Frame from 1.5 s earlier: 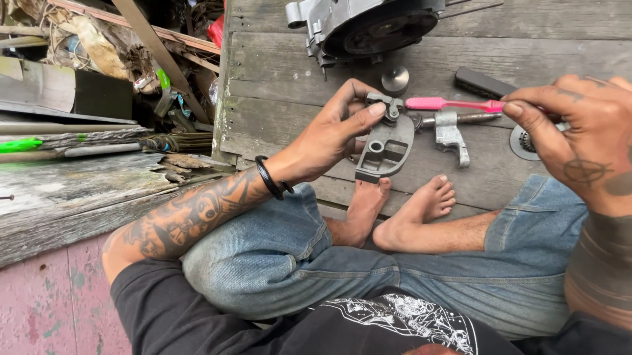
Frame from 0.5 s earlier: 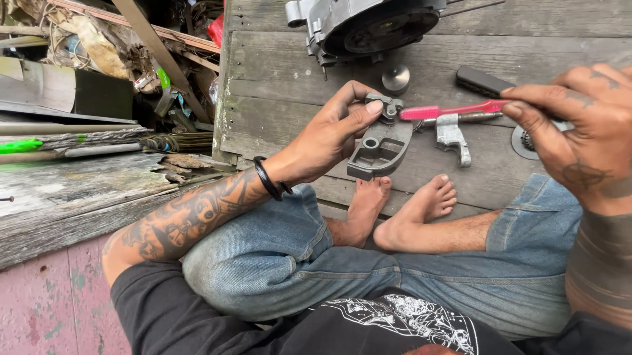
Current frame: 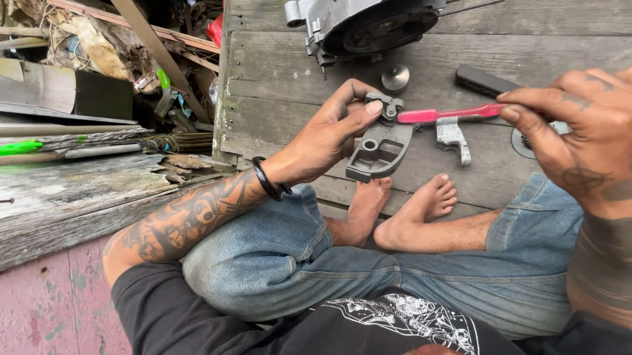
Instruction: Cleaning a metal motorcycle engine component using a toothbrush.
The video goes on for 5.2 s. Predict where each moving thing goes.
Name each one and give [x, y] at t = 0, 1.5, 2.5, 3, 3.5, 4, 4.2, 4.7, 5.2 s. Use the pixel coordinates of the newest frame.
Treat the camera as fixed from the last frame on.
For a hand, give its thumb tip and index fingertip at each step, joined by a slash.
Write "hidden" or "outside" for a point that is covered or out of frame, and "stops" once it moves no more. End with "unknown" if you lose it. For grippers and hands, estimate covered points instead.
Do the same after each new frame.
pink toothbrush: [459, 113] [460, 112] [466, 111] [459, 117] [459, 118] [465, 121] [468, 122] [448, 139] [459, 127]
left hand: [377, 105]/[383, 103] [379, 112]/[383, 106] [381, 106]/[386, 106] [383, 105]/[391, 103] [381, 106]/[389, 103] [373, 109]/[384, 103] [379, 115]/[386, 109] [383, 110]/[394, 103] [382, 110]/[396, 108]

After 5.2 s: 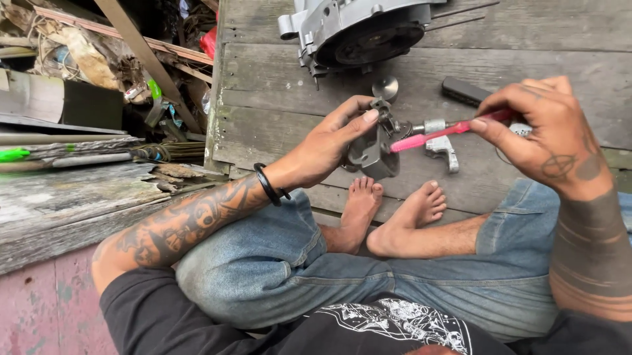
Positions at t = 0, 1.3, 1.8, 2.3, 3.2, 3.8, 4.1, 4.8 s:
pink toothbrush: [445, 131] [423, 153] [424, 153] [427, 153] [422, 159] [420, 166] [419, 156] [407, 155]
grey cast metal gear selector housing: [376, 143] [365, 142] [371, 153] [371, 153] [370, 157] [372, 159] [370, 156] [361, 146]
left hand: [374, 115]/[386, 113] [365, 120]/[390, 121] [372, 131]/[389, 141] [371, 132]/[390, 140] [373, 133]/[387, 147] [374, 131]/[392, 146] [372, 128]/[390, 144] [360, 124]/[369, 129]
right hand: [466, 129]/[476, 121] [450, 144]/[466, 134] [449, 144]/[460, 138] [456, 144]/[469, 138] [450, 150]/[461, 141] [448, 151]/[461, 143] [447, 147]/[460, 138] [433, 152]/[446, 145]

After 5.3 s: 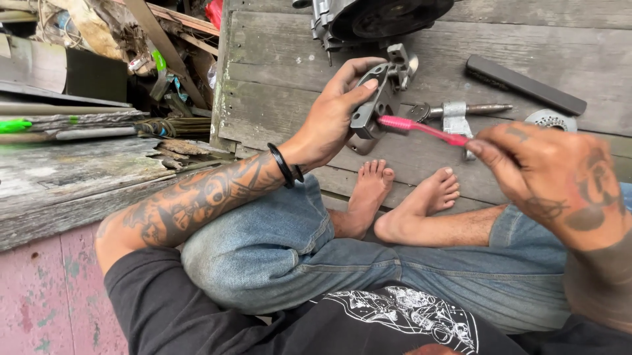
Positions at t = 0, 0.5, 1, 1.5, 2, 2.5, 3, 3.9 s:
pink toothbrush: [434, 132] [451, 109] [467, 103] [439, 127] [455, 104] [492, 84] [474, 106] [443, 121]
grey cast metal gear selector housing: [378, 96] [376, 96] [378, 116] [387, 117] [394, 122] [410, 119] [403, 117] [402, 112]
left hand: [376, 82]/[386, 65] [373, 97]/[378, 61] [378, 108]/[392, 89] [390, 112]/[411, 93] [401, 94]/[422, 100] [421, 93]/[433, 96] [420, 94]/[430, 94] [415, 87]/[428, 92]
right hand: [471, 143]/[476, 141] [478, 112]/[492, 101] [495, 100]/[510, 92] [466, 114]/[482, 107] [469, 96]/[489, 89] [503, 76]/[520, 75] [490, 90]/[512, 87] [468, 90]/[491, 89]

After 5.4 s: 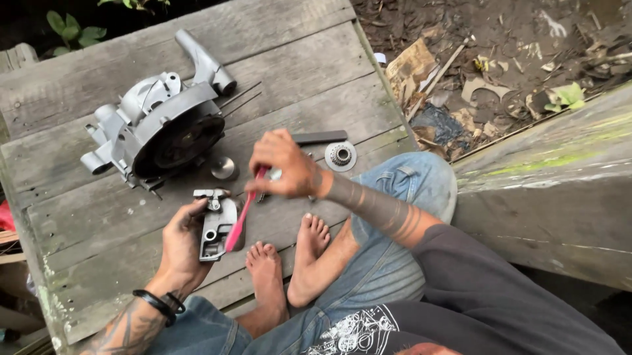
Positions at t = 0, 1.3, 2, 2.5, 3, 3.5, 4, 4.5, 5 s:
pink toothbrush: [246, 208] [251, 186] [251, 167] [250, 206] [252, 153] [259, 180] [259, 155] [251, 162] [250, 166]
left hand: [201, 203]/[218, 196] [199, 203]/[217, 198] [199, 204]/[224, 202] [203, 203]/[221, 203] [210, 207]/[223, 209] [209, 205]/[214, 206] [205, 201]/[221, 203] [206, 199]/[215, 201] [203, 197]/[218, 197]
right hand: [245, 186]/[258, 171] [248, 163]/[265, 154] [253, 153]/[268, 149] [249, 180]/[258, 164] [252, 144]/[269, 137] [263, 160]/[279, 139] [266, 147]/[286, 127] [258, 154]/[280, 134] [256, 156]/[278, 135]

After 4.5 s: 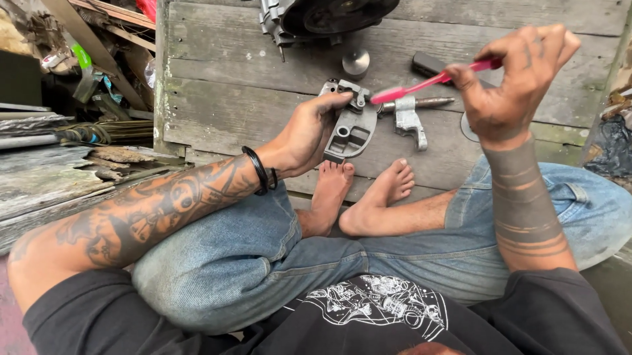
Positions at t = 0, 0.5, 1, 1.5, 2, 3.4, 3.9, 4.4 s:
pink toothbrush: [427, 83] [422, 87] [423, 84] [426, 82] [423, 86] [521, 42] [521, 37] [484, 69]
grey cast metal gear selector housing: [353, 123] [353, 123] [352, 121] [353, 120] [349, 124] [426, 213] [413, 171] [401, 157]
left hand: [349, 96]/[356, 104] [348, 92]/[362, 101] [347, 89]/[364, 105] [347, 88]/[359, 108] [348, 89]/[370, 105] [430, 267]/[450, 267] [407, 208]/[436, 193] [383, 193]/[415, 179]
right hand: [448, 79]/[484, 66] [444, 80]/[481, 67] [441, 78]/[482, 65] [443, 73]/[485, 64] [450, 64]/[479, 62] [551, 15]/[565, 21] [553, 13]/[565, 22] [510, 37]/[519, 46]

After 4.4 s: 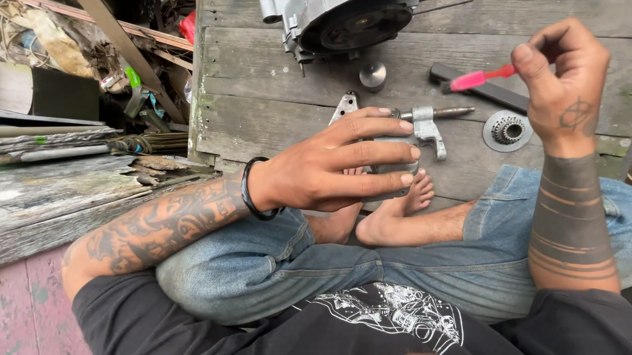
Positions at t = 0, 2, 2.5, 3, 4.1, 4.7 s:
pink toothbrush: [493, 75] hidden outside [262, 287] [585, 31] [455, 71]
grey cast metal gear selector housing: [392, 158] [159, 177] [167, 205] [242, 134] [348, 106] [344, 136]
left hand: [374, 192]/[406, 179] [128, 163]/[142, 154] [149, 188]/[156, 184] [240, 135]/[240, 124] [329, 43]/[380, 70] [321, 78]/[361, 109]

